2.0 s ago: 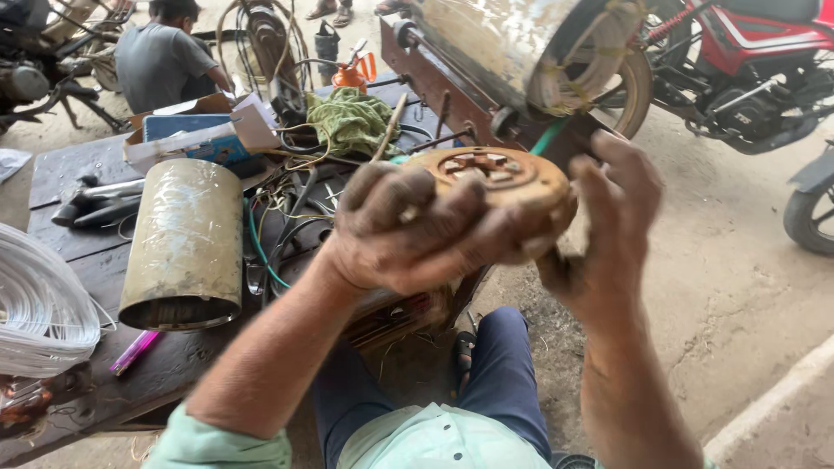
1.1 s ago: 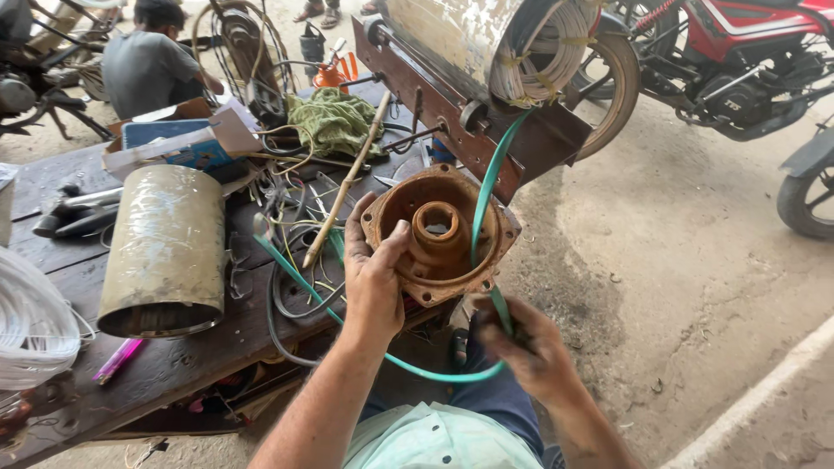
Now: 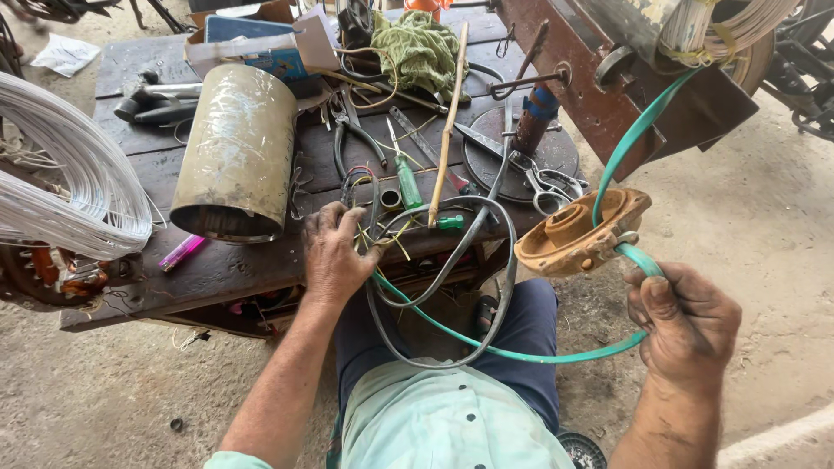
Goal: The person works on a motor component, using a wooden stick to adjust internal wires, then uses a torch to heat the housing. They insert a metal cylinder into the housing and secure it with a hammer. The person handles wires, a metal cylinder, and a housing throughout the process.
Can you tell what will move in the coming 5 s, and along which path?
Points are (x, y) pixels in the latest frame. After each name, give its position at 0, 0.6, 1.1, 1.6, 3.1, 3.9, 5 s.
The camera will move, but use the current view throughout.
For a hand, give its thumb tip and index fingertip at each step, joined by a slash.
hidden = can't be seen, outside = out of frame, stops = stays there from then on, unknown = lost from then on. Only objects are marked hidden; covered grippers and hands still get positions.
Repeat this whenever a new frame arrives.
rusty cast-iron motor end cover: (582, 233) (581, 232) (587, 232) (582, 227) (587, 224) (567, 216) (581, 237)
flat green cable: (654, 276) (671, 266) (683, 259) (680, 255) (777, 307) (758, 309) (809, 230)
grey cable with coloured leads: (437, 280) (451, 291) (451, 291) (453, 276) (458, 344) (512, 336) (338, 298)
thin-framed eyeglasses: (298, 193) (300, 165) (327, 186) stops
left hand: (384, 249)/(363, 208) (345, 164)/(352, 172) (410, 209)/(384, 190) (417, 202)/(408, 175) (444, 307)/(458, 298) (512, 277)/(515, 269) (319, 231)/(320, 228)
right hand: (657, 285)/(640, 280) (666, 277)/(660, 267) (670, 269)/(674, 259) (665, 264)/(667, 252) (796, 331)/(822, 278) (799, 354)/(801, 297) (833, 307)/outside

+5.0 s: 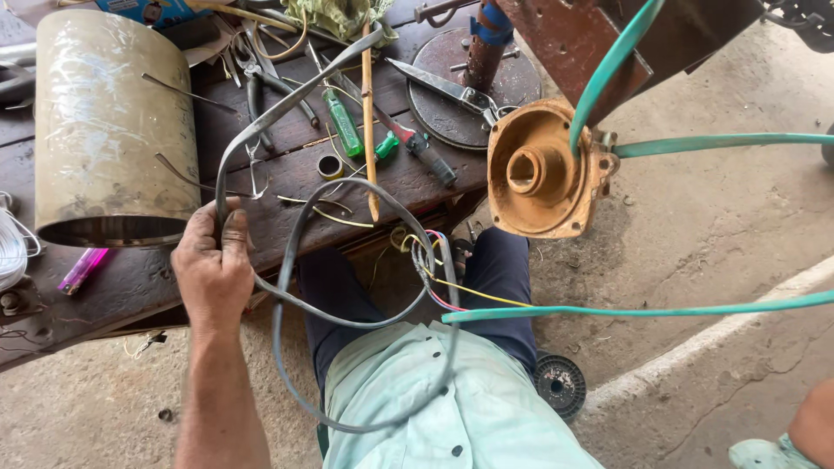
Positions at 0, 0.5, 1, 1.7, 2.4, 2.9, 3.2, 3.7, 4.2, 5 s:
rusty cast-iron motor end cover: (547, 169) hidden hidden (533, 162) (525, 163) (525, 155) (519, 157) (523, 156) stops
flat green cable: (782, 138) hidden hidden outside (825, 210) (805, 209) (795, 216) (804, 223) (817, 256) outside
grey cable with coloured leads: (280, 293) (285, 300) (355, 252) (366, 235) (401, 212) (376, 235) (373, 241) (433, 200) (366, 244) (467, 310)
scrap of yellowish wire: (332, 215) (332, 215) (332, 215) (349, 218) (388, 244) (392, 266) (396, 254) (316, 79) stops
left hand: (245, 215)/(246, 210) (272, 231)/(253, 209) (444, 280)/(440, 249) (476, 256)/(474, 252) (398, 251)/(367, 219) (365, 252)/(378, 222) (347, 209)/(347, 202) (396, 241)/(402, 232) (491, 308)/(489, 287) (471, 263)/(472, 255)

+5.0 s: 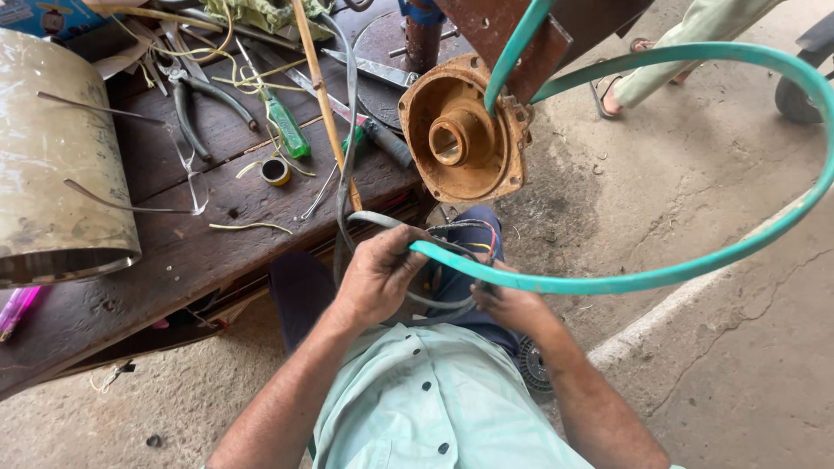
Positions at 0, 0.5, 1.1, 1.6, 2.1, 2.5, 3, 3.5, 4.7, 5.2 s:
rusty cast-iron motor end cover: (463, 130) (463, 130) (463, 130) (463, 130) (463, 130) (463, 130) (463, 130) (470, 118) (726, 239) hidden
flat green cable: (814, 189) (759, 179) (723, 177) (682, 352) (777, 119) outside (799, 249) (582, 226) (650, 290) (650, 290)
grey cable with coloured leads: (437, 300) (443, 340) (484, 319) (370, 155) (426, 337) (468, 323) (430, 199) stops
left hand: (430, 254)/(431, 244) (385, 227)/(397, 233) (332, 260)/(341, 274) (245, 288)/(277, 276) (385, 211)/(413, 224) (430, 246)/(445, 241) (499, 416)/(508, 388) (538, 390)/(534, 336) outside outside
right hand: (474, 289)/(473, 260) (473, 293)/(470, 268) (494, 237)/(494, 224) (452, 286)/(451, 256) (474, 324)/(449, 295) (534, 300)/(509, 281) (605, 193)/(570, 178) (469, 192)/(482, 104) (533, 277)/(670, 114) (593, 270)/outside

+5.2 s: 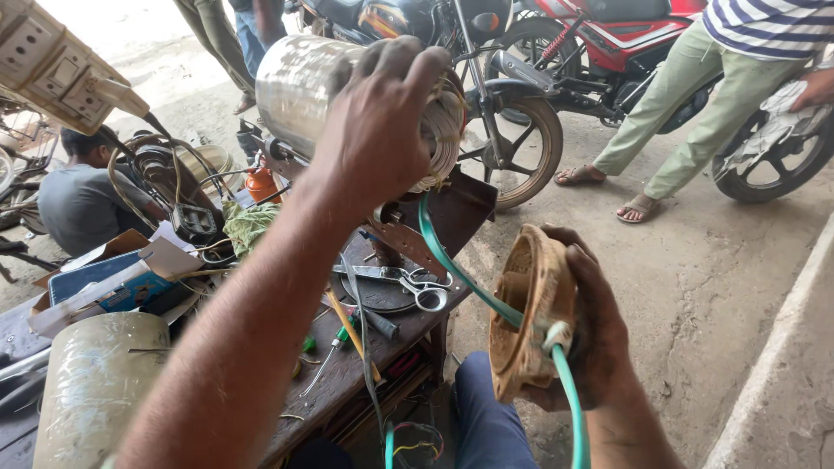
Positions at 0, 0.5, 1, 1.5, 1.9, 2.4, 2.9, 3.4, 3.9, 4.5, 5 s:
rusty cast-iron motor end cover: (533, 313) (542, 232) (543, 208) (549, 182) (550, 171) (551, 243) (667, 275) (542, 275) (556, 244) (574, 218) (580, 204)
steel motor housing with windings: (345, 104) (355, 116) (359, 95) (353, 102) stops
left hand: (413, 120)/(437, 60) (426, 38)/(433, 31) (450, 149)/(403, 70) (424, 159)/(416, 60) (469, 190)/(452, 121) (504, 289)/(476, 237) (614, 216)/(538, 224) (653, 110)/(649, 106) (685, 107)/(673, 93) (506, 207)/(512, 186) (530, 303)/(524, 219)
right hand: (510, 395)/(569, 253) (523, 331)/(630, 171) (538, 293)/(629, 140) (548, 247)/(591, 137) (587, 206)/(576, 115) (609, 210)/(483, 207) (559, 320)/(565, 299) (517, 264)/(516, 244) (505, 292)/(623, 175) (662, 194)/(577, 160) (687, 214)/(621, 155)

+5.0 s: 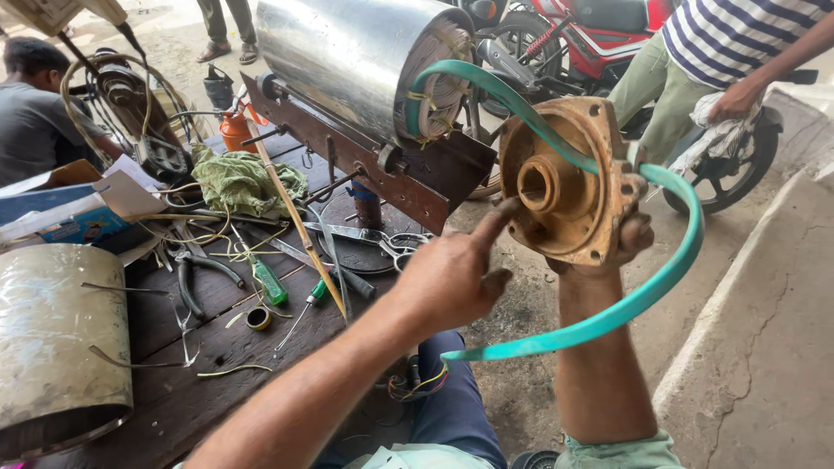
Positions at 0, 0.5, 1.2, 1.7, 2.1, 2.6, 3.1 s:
rusty cast-iron motor end cover: (567, 182) (573, 172) (567, 169) (582, 150) (570, 113) (557, 157) (591, 81)
flat green cable: (678, 267) (678, 267) (678, 267) (518, 239) (539, 173) (581, 274) (638, 189)
left hand: (503, 277)/(506, 198) (550, 250)/(536, 202) (532, 288)/(523, 299) (533, 278)/(530, 233) (531, 205)/(524, 200) (483, 244)/(486, 197) (502, 92)/(488, 46)
right hand: (649, 208)/(599, 149) (628, 179)/(611, 99) (600, 188)/(604, 86) (542, 219)/(639, 109) (521, 185)/(638, 69) (571, 246)/(593, 137) (647, 129)/(617, 63)

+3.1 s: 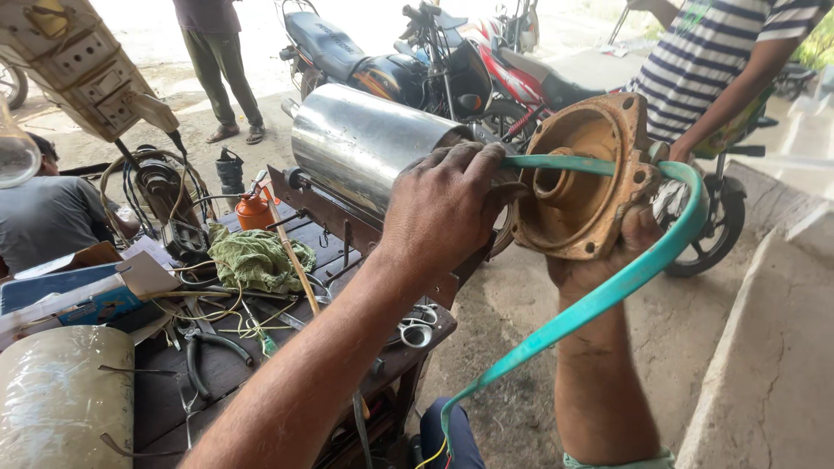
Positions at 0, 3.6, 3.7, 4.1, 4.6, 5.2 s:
rusty cast-iron motor end cover: (582, 176) (459, 180) (460, 180) (451, 169) stops
flat green cable: (639, 271) (459, 79) (456, 78) (436, 69) (484, 72) (346, 145)
steel motor housing with windings: (378, 150) (394, 162) (395, 162) (404, 168) (397, 167) (372, 153)
left hand: (509, 188)/(494, 151) (395, 81)/(371, 78) (395, 81)/(371, 78) (400, 95)/(381, 79) (397, 100)/(381, 83) (257, 153)/(250, 147)
right hand: (637, 217)/(603, 161) (468, 196)/(505, 126) (469, 194)/(506, 126) (469, 192)/(513, 127) (465, 197)/(515, 126) (486, 226)/(530, 162)

